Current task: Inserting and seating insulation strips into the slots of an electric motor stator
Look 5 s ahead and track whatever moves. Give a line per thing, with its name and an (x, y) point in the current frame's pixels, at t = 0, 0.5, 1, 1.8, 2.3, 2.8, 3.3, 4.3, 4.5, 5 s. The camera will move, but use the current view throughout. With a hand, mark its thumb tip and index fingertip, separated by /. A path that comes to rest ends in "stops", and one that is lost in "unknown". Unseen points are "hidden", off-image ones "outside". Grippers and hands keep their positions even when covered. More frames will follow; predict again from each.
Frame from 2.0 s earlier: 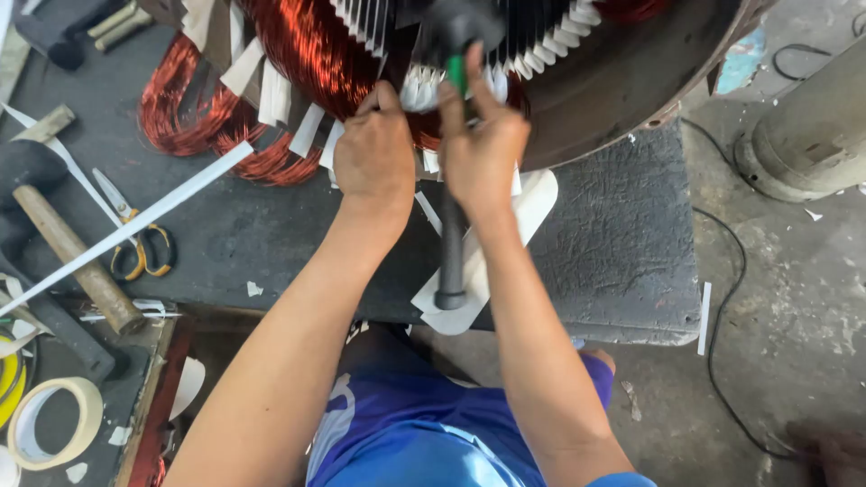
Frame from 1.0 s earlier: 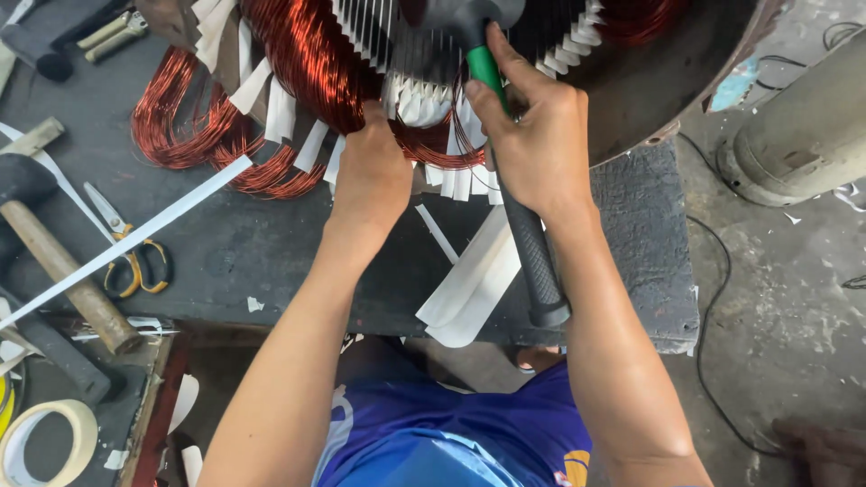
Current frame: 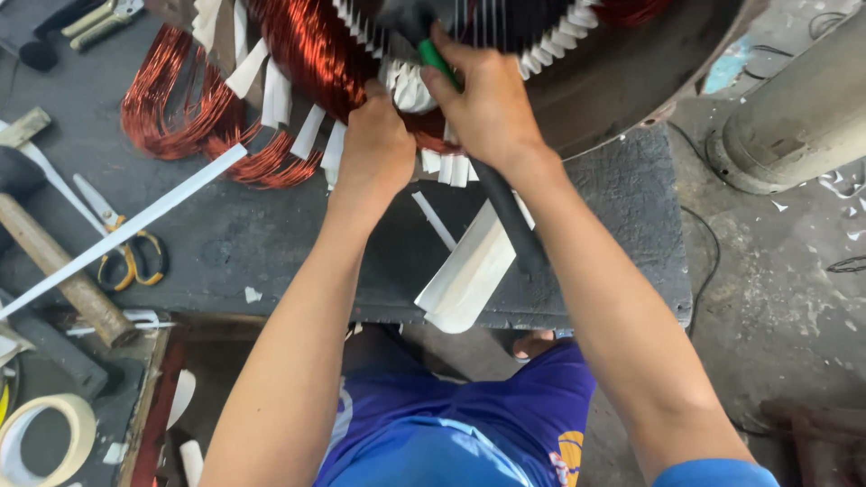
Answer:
mallet with green and gray handle: (468, 124) (492, 99) (560, 227) (587, 272) stops
flat dark metal blade with blue spots: (380, 73) (377, 71) (370, 207) (286, 256) (286, 256) (286, 256) (320, 212) (282, 252) stops
folded tapered white paper strip: hidden hidden hidden hidden hidden hidden (346, 237) (338, 260) stops
thin copper wire coil: (433, 142) (433, 142) (433, 142) (433, 142) (433, 142) (433, 142) (433, 142) (389, 135) (369, 123) (345, 101)
left hand: (381, 131)/(391, 105) (378, 126)/(393, 101) (350, 259)/(349, 245) (358, 161)/(356, 149) (390, 101)/(387, 105) (380, 108)/(383, 86) (343, 261)/(322, 251) (383, 142)/(388, 104) (382, 143)/(388, 104) (381, 144)/(387, 117)
right hand: (428, 71)/(431, 25) (455, 23)/(477, 55) (544, 200)/(563, 133) (385, 120)/(382, 98) (408, 135)/(402, 134) (418, 151)/(403, 146) (420, 152)/(392, 102) (429, 89)/(442, 80) (414, 100)/(420, 90) (393, 110)/(375, 88)

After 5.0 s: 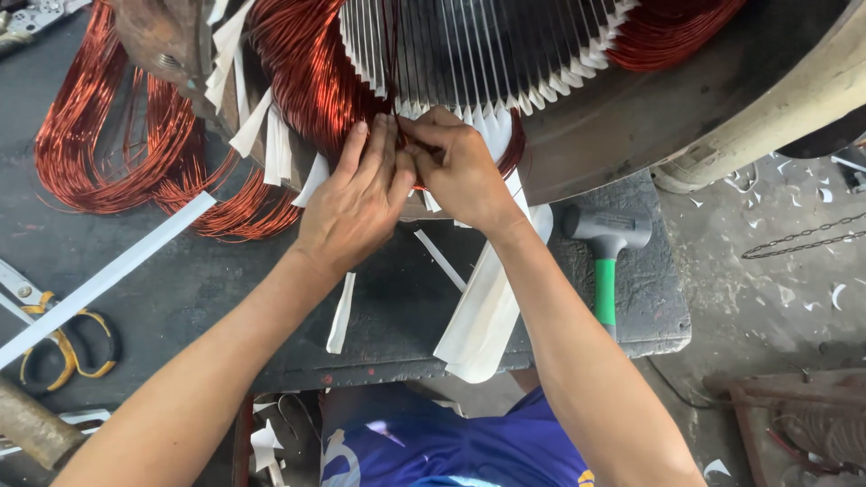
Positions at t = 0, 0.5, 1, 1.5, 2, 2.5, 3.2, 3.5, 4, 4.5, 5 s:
thin copper wire coil: (422, 169) (432, 166) (500, 179) (524, 165) (486, 173) (464, 184) (523, 158) (530, 150) (525, 173) (524, 206) (540, 200)
left hand: (393, 186)/(401, 158) (393, 181)/(397, 157) (390, 161)/(407, 118) (398, 165)/(405, 120) (405, 170)/(403, 133) (400, 171)/(405, 130) (394, 183)/(400, 132) (391, 196)/(398, 135) (416, 170)/(399, 143) (424, 170)/(401, 150) (426, 178)/(405, 142)
right hand: (409, 151)/(388, 128) (406, 152)/(387, 124) (401, 166)/(409, 173) (419, 193)/(419, 175) (416, 195)/(422, 172) (443, 223)/(438, 170) (407, 169)/(418, 160) (411, 169)/(420, 178) (428, 207)/(431, 155) (421, 179)/(429, 161) (430, 187)/(427, 157)

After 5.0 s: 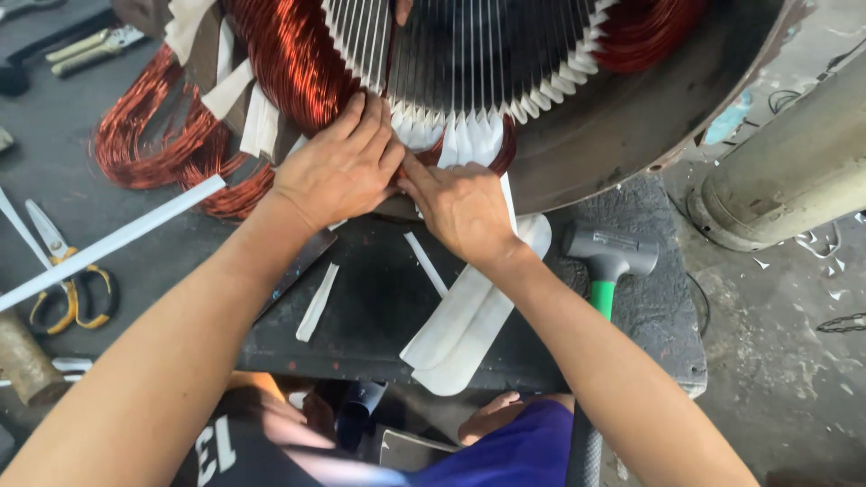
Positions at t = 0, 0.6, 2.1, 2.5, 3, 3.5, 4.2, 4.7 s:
left hand: (405, 174)/(386, 138) (391, 161)/(384, 130) (389, 155)/(383, 126) (396, 167)/(387, 127) stops

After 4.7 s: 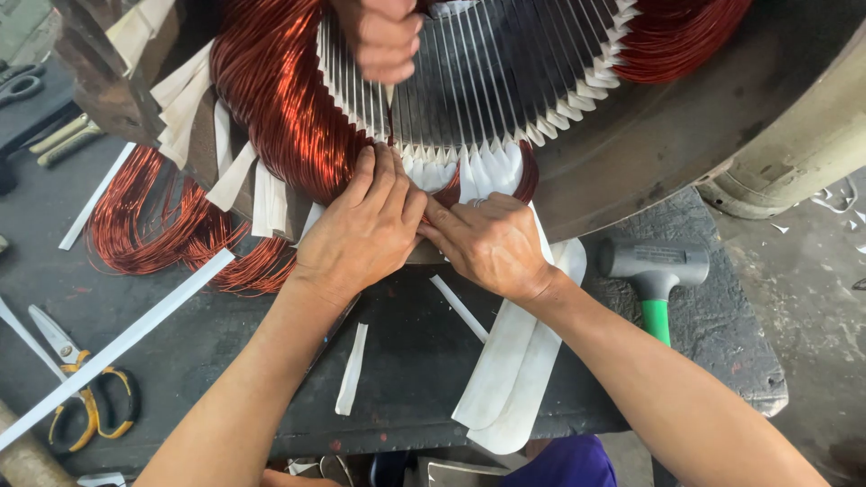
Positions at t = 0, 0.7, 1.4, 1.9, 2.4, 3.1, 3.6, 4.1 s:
folded tapered white paper strip: (352, 369) (352, 369) (352, 369) (352, 369) (367, 329) (408, 158) stops
thin copper wire coil: (487, 203) (488, 201) (487, 200) (458, 222) stops
left hand: (417, 216)/(400, 179) (417, 220)/(400, 181) (415, 216)/(398, 184) (413, 211)/(397, 188) (416, 227)/(399, 179) (412, 237)/(403, 192) (420, 229)/(400, 190) (423, 230)/(403, 195)
right hand: (425, 227)/(416, 201) (426, 225)/(416, 201) (421, 226)/(419, 204) (440, 310)/(449, 286) (370, 345)/(369, 322) (408, 147)/(400, 139) (411, 142)/(404, 144) (420, 146)/(413, 143)

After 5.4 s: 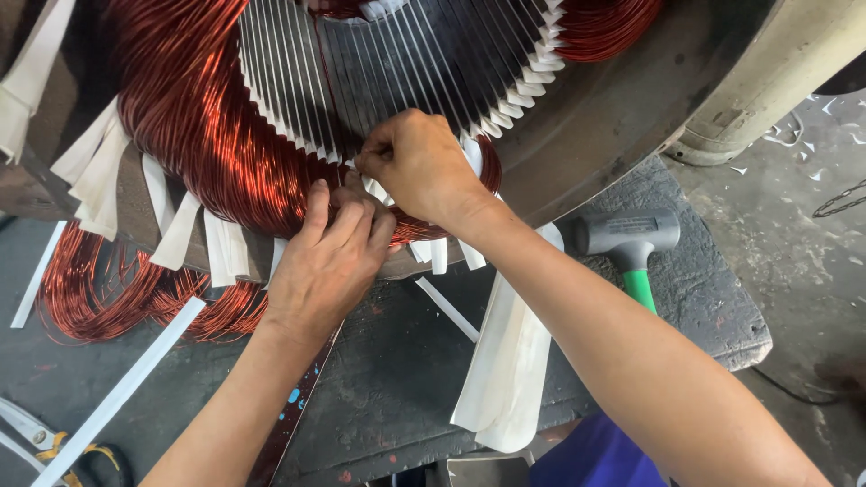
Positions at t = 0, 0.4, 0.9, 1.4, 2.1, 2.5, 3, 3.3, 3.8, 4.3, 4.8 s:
folded tapered white paper strip: (365, 179) (366, 180) (366, 182) (365, 183) (349, 164) (358, 173) (369, 184) (375, 191) (439, 346) stops
narrow flat white insulation strip: (448, 308) (448, 308) (448, 308) (448, 308) (448, 308) (448, 308) (448, 308) (448, 308) (459, 298) (479, 288) (455, 302)
left hand: (394, 242)/(369, 207) (393, 241)/(373, 209) (388, 232)/(371, 222) (396, 235)/(373, 213) (392, 244)/(376, 221) (390, 239)/(374, 216) (379, 239)/(371, 224) (375, 239)/(372, 217) (371, 229)/(362, 208) stops
right hand: (364, 158)/(360, 162) (364, 154)/(358, 162) (362, 154)/(357, 164) (358, 152)/(356, 159) (359, 162)/(358, 162) (354, 156)/(354, 157) (353, 160)/(349, 159) (376, 173)/(377, 170) (431, 301)/(432, 297) (485, 287)/(493, 289) (470, 319)/(462, 324)

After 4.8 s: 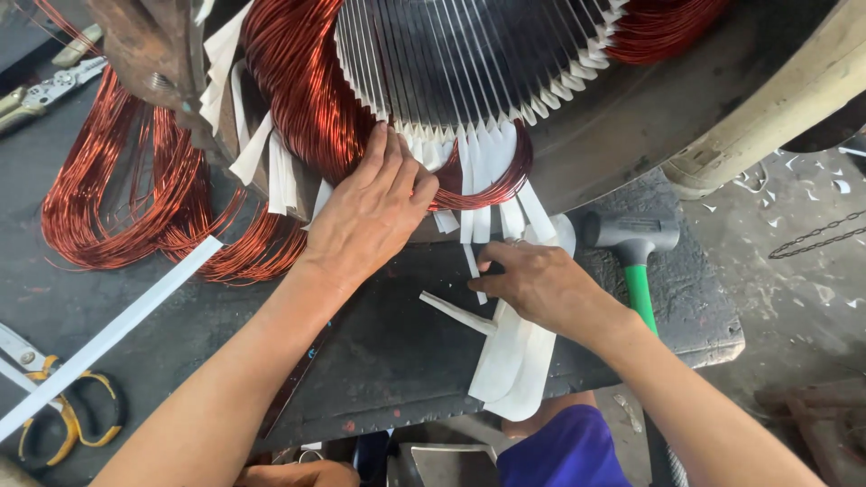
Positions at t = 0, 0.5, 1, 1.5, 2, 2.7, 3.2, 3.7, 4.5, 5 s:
narrow flat white insulation strip: (475, 273) (429, 124) (400, 132) (401, 129) (402, 131) hidden hidden hidden hidden hidden
left hand: (414, 188)/(407, 168) (418, 203)/(406, 174) (413, 189)/(411, 167) (414, 183)/(408, 173) (420, 185)/(412, 168) (416, 195)/(415, 178) (409, 201)/(411, 188) (412, 200)/(417, 177) (406, 203)/(401, 182) (417, 201)/(420, 195)
right hand: (492, 288)/(484, 292) (437, 125)/(439, 106) (415, 124)/(415, 144) (405, 114)/(420, 146) (415, 119)/(428, 148) (404, 120)/(409, 131) (399, 117)/(401, 123) (404, 116)/(403, 121) (389, 136)/(391, 142) (408, 126)/(407, 131)

